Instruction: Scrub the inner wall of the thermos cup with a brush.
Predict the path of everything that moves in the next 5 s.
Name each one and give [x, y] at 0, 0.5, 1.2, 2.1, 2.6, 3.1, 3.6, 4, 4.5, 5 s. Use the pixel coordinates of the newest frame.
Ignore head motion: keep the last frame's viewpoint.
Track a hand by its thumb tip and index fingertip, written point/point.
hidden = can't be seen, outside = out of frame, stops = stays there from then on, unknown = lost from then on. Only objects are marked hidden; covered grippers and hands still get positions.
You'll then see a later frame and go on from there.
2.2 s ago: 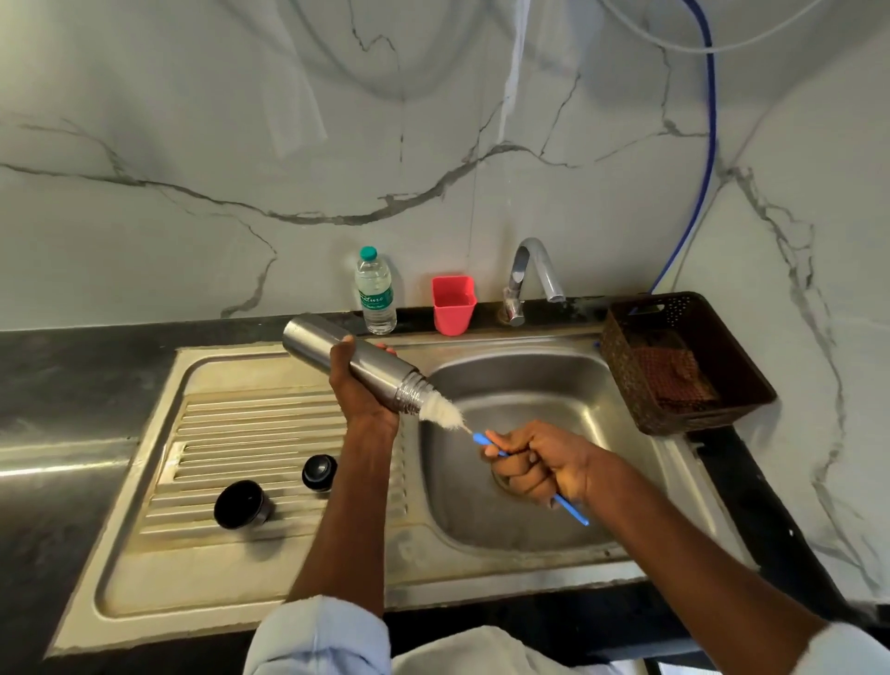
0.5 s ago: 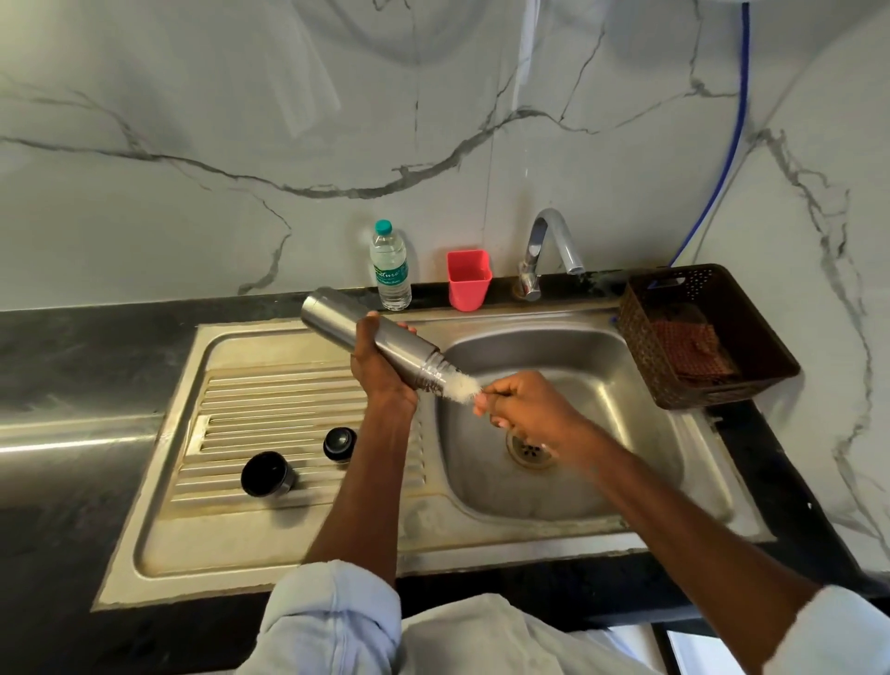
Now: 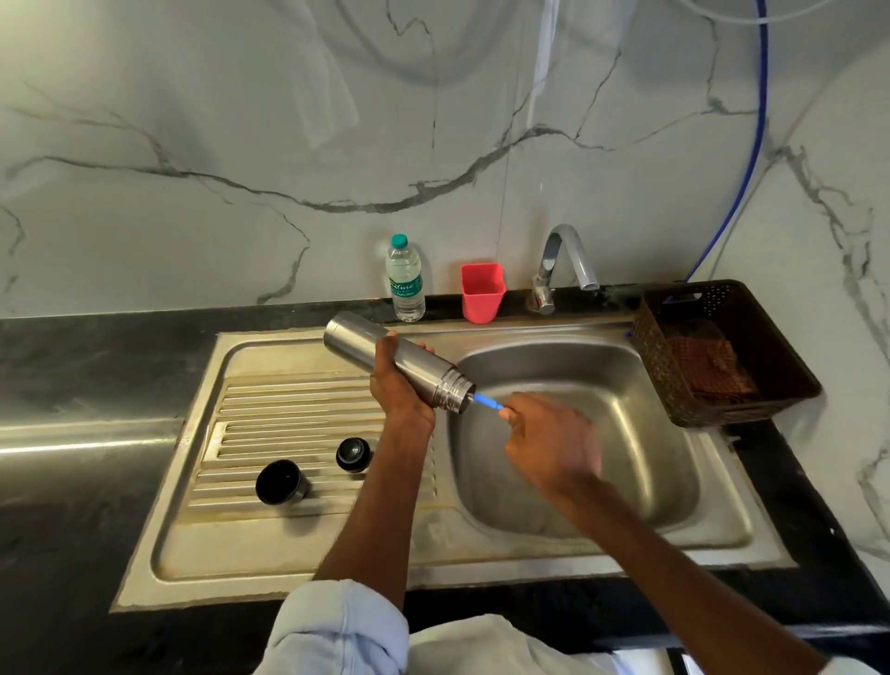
stainless steel thermos body: [399, 362] [397, 351] [358, 358] [356, 321] [454, 404] [482, 421] [452, 406] [478, 338] [478, 312] [474, 360]
blue and white bottle brush: [473, 397] [475, 397] [493, 417] [551, 415] [511, 328] [542, 339] [541, 320] [581, 321] [568, 324] [541, 373]
left hand: [403, 337]/[408, 344] [400, 325]/[402, 334] [369, 331]/[362, 348] [370, 290]/[346, 319] [469, 389]/[461, 379] [435, 408]/[457, 401] [445, 410]/[457, 412] [500, 386]/[469, 331] [493, 331]/[476, 313] [453, 359]/[488, 368]
right hand: [507, 420]/[507, 424] [505, 412]/[495, 416] [550, 434]/[555, 459] [602, 445]/[608, 460] [516, 376]/[531, 396] [511, 356]/[519, 374] [548, 375]/[551, 396] [602, 388]/[595, 392] [594, 380]/[591, 374] [573, 394]/[556, 360]

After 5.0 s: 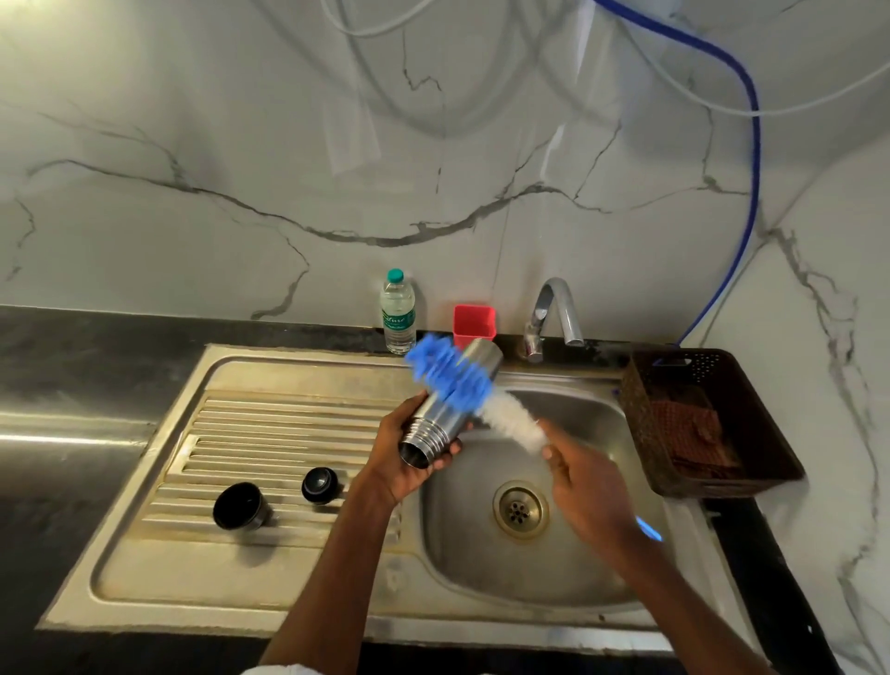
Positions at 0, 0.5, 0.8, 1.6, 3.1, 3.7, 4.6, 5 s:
stainless steel thermos body: [452, 402] [442, 407] [446, 412] [443, 410] [441, 417] [442, 419] [424, 415] [431, 414]
blue and white bottle brush: [517, 423] [524, 435] [531, 423] [506, 433] [516, 420] [509, 420] [493, 439] [497, 430]
right hand: [547, 449]/[533, 412] [551, 458]/[542, 429] [556, 448]/[552, 418] [529, 461]/[522, 427] [531, 440]/[527, 397] [521, 439]/[513, 394] [508, 462]/[498, 415] [511, 454]/[505, 407]

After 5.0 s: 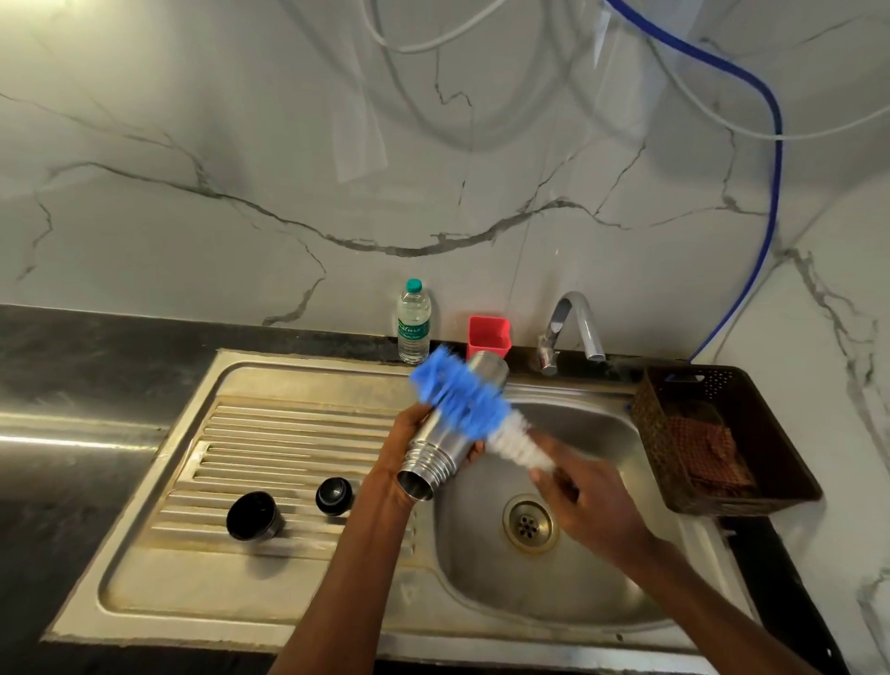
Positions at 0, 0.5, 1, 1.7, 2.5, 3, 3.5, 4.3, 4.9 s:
stainless steel thermos body: [452, 426] [451, 426] [450, 429] [452, 441] [450, 433] [450, 435] [456, 441] [441, 445] [448, 444]
blue and white bottle brush: [521, 444] [518, 472] [517, 463] [527, 437] [545, 419] [529, 441] [541, 428] [517, 472] [537, 427]
left hand: [457, 399]/[473, 417] [439, 400]/[464, 412] [454, 393]/[480, 420] [451, 403]/[474, 427] [461, 397]/[465, 416] [458, 396]/[482, 392] [460, 411]/[486, 429] [457, 402]/[457, 438] [451, 394]/[476, 422]
right hand: [535, 469]/[530, 421] [533, 496]/[520, 450] [534, 487]/[523, 440] [538, 465]/[535, 421] [551, 445]/[554, 403] [540, 468]/[539, 421] [551, 452]/[552, 408] [537, 491]/[523, 444] [533, 440]/[545, 412]

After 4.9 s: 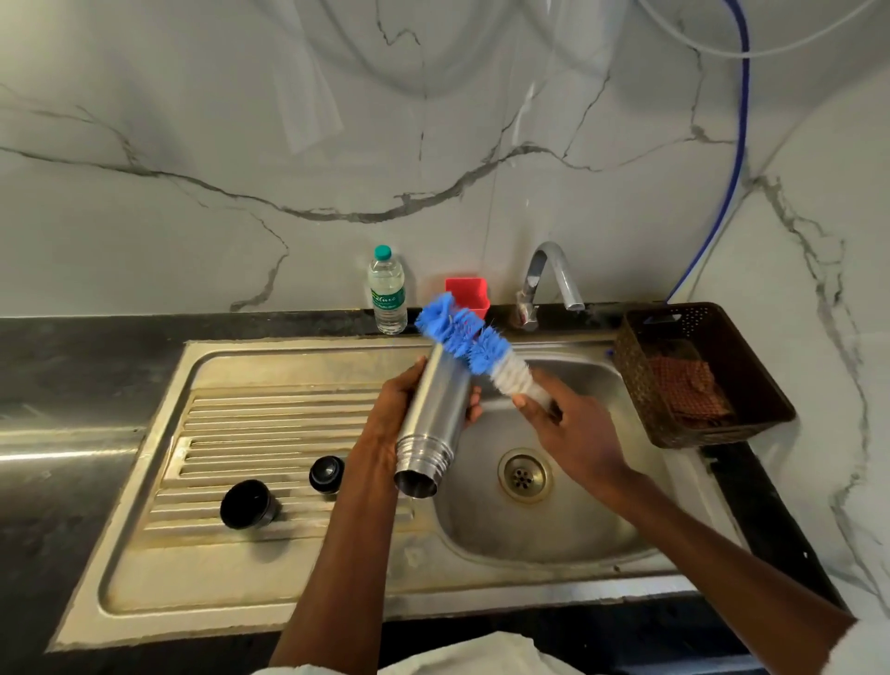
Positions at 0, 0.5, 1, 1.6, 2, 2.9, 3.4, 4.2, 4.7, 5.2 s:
stainless steel thermos body: [437, 411] [442, 413] [428, 393] [412, 368] [437, 365] [442, 371] [418, 363] [402, 371] [403, 390] [436, 392]
blue and white bottle brush: [523, 383] [529, 371] [507, 416] [552, 386] [545, 388] [563, 385] [522, 395] [529, 405] [523, 424] [558, 384]
right hand: [520, 396]/[530, 368] [527, 384]/[535, 363] [511, 424]/[511, 391] [546, 402]/[553, 371] [544, 408]/[547, 369] [563, 385]/[549, 361] [534, 410]/[528, 402] [529, 409]/[530, 407] [528, 456]/[520, 406] [568, 380]/[548, 362]

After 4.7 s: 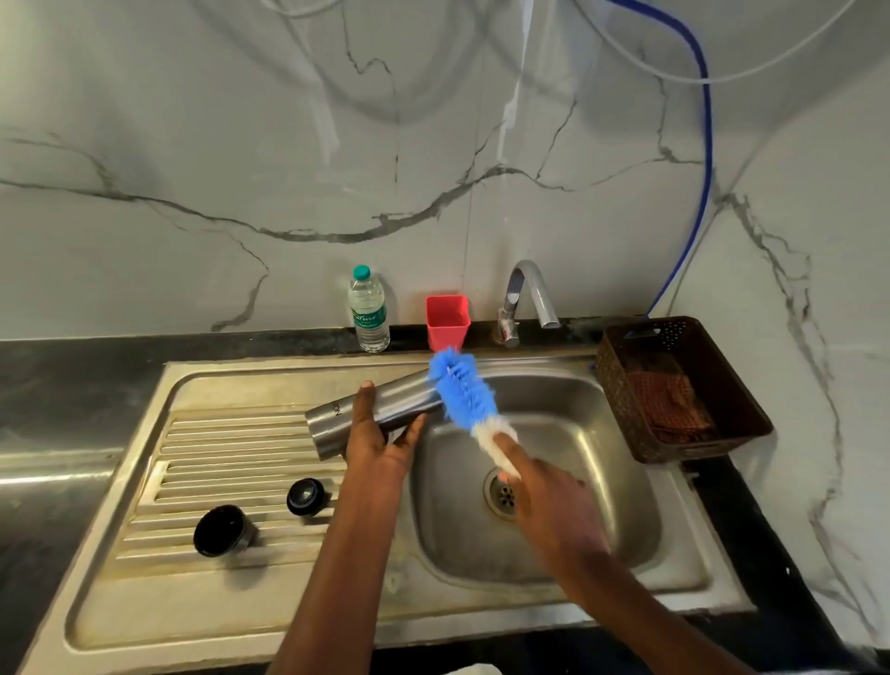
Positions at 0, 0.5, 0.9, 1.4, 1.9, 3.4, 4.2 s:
stainless steel thermos body: [381, 411] [413, 412] [418, 407] [423, 399] [401, 404] [423, 420] [463, 378]
blue and white bottle brush: [499, 444] [532, 403] [550, 400] [508, 409] [503, 425] [568, 420] [540, 368]
left hand: [380, 376]/[385, 404] [416, 408]/[394, 395] [409, 399]/[403, 394] [402, 385]/[422, 404] [432, 407]/[402, 392] [449, 414]/[401, 387] [489, 416]/[463, 369]
right hand: [503, 477]/[496, 426] [541, 399]/[523, 380] [550, 393]/[532, 377] [516, 424]/[522, 419] [510, 435]/[523, 430] [552, 425]/[560, 418] [545, 389]/[526, 339]

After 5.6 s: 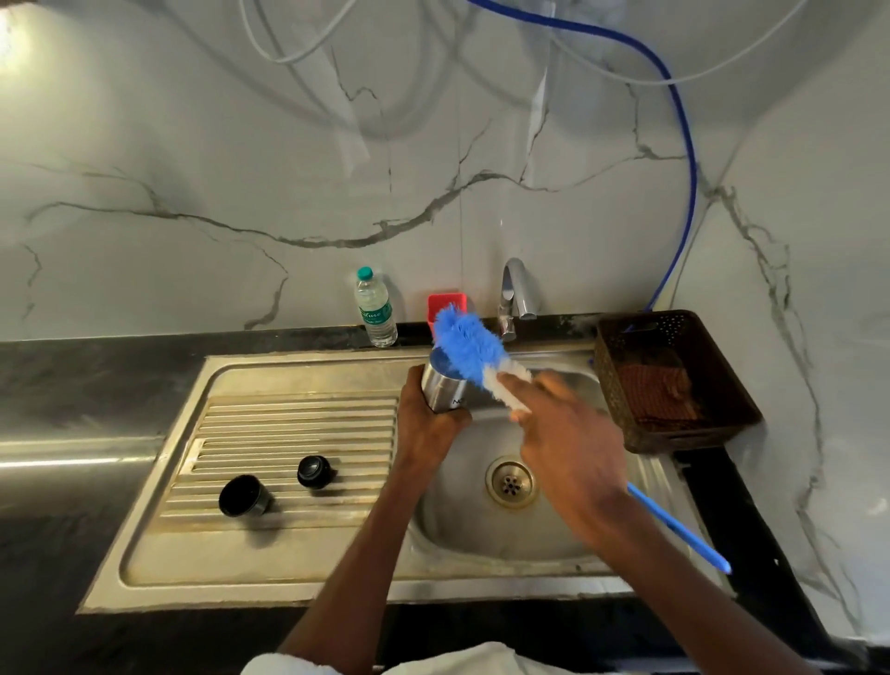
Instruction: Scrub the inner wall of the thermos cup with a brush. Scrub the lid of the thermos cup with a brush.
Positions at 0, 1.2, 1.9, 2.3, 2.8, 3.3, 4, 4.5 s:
stainless steel thermos body: [446, 384] [273, 410] [171, 407] stops
blue and white bottle brush: [512, 385] [437, 447] [298, 427] [292, 435] [296, 442] [314, 442] [373, 447] [447, 420]
steel cup lid with black interior: [245, 497] [245, 497] [245, 497] [245, 497] [245, 497] [250, 484] [289, 407] [390, 398]
left hand: [472, 417]/[447, 373] [310, 403]/[253, 387] [198, 397]/[150, 379] [206, 401]/[157, 387] [170, 408]/[129, 417] [260, 497]/[238, 474] [275, 390]/[300, 385] [387, 354]/[398, 389]
right hand: [524, 415]/[506, 363] [430, 473]/[441, 441] [296, 441]/[304, 419] [287, 447]/[297, 425] [293, 455]/[303, 433] [311, 466]/[317, 428] [372, 471]/[369, 435] [453, 442]/[442, 413]

